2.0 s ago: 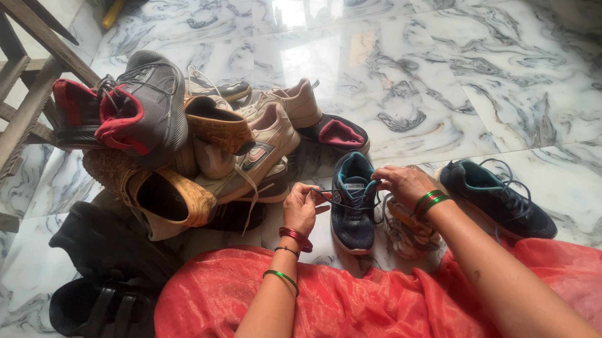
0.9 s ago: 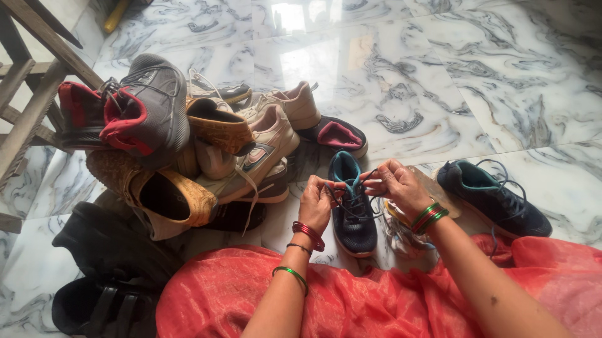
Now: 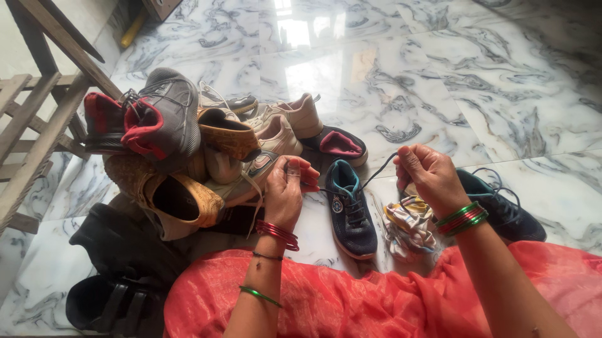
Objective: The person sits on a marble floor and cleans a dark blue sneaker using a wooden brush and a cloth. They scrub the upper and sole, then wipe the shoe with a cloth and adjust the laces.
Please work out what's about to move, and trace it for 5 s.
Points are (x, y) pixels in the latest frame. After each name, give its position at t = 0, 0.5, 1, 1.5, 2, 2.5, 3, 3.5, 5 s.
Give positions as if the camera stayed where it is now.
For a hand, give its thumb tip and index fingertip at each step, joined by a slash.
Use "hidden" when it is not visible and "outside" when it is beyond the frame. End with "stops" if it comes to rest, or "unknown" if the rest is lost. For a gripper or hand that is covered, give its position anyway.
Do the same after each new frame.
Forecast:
dark blue shoelace: (357, 192) (365, 189) (372, 188) (373, 187) (378, 192) (368, 177) (369, 164) (371, 161) (374, 172)
left hand: (296, 158)/(307, 167) (313, 146)/(325, 158) (344, 163)/(335, 138) (349, 165)/(351, 140) (352, 166)/(350, 133) (344, 150)/(338, 118) (354, 145)/(360, 127) (374, 148)/(375, 144) (377, 186)/(373, 179)
right hand: (403, 151)/(396, 166) (426, 145)/(414, 158) (425, 140)/(417, 140) (411, 140)/(404, 143) (406, 149)/(405, 137) (378, 171)/(372, 152) (368, 176)/(364, 163) (371, 174)/(367, 159) (380, 161)/(376, 154)

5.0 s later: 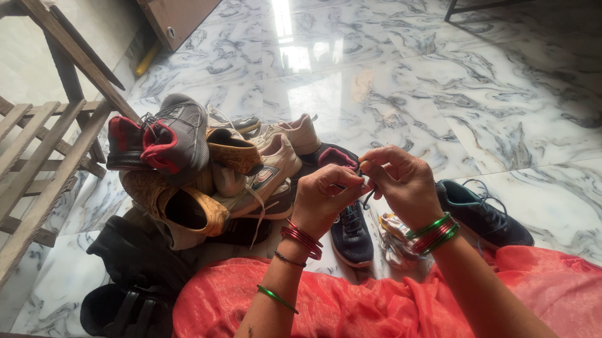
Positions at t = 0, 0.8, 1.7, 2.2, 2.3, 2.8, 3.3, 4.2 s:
dark blue shoelace: (361, 177) (357, 180) (350, 175) (352, 173) (353, 172) stops
left hand: (364, 189)/(361, 183) (355, 181)/(350, 179) (345, 168)/(343, 168) (343, 166)/(343, 169) (344, 167)/(344, 169) (333, 161)/(332, 164) (321, 160)/(321, 164) (303, 166)/(305, 169)
right hand: (366, 167)/(363, 161) (361, 173)/(359, 171) (363, 183)/(351, 174) (367, 176)/(357, 165) (369, 176)/(360, 165) (371, 167)/(369, 160) (376, 164)/(375, 160) (386, 164)/(384, 162)

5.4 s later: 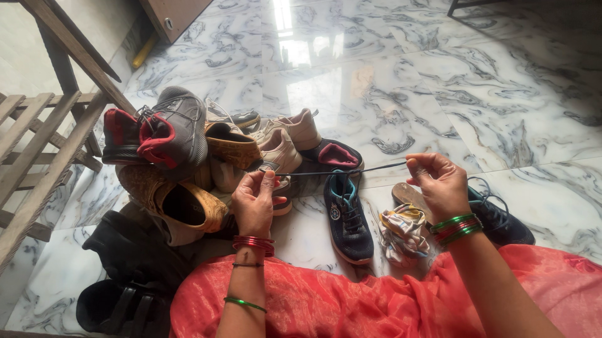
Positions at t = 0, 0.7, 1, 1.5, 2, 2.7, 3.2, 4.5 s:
dark blue shoelace: (346, 172) (344, 177) (344, 180) (343, 184) (342, 189) (346, 206) stops
left hand: (272, 171)/(273, 172) (255, 178)/(258, 179) (251, 180)/(254, 182) (238, 186)/(240, 187) (239, 192)/(241, 195) (298, 212)/(293, 209) (344, 217)/(336, 202) (349, 206)/(347, 200)
right hand: (410, 162)/(408, 159) (421, 162)/(420, 160) (425, 163)/(425, 161) (438, 163)/(438, 163) (430, 175)/(430, 176) (389, 194)/(392, 191) (357, 213)/(353, 201) (357, 208)/(359, 203)

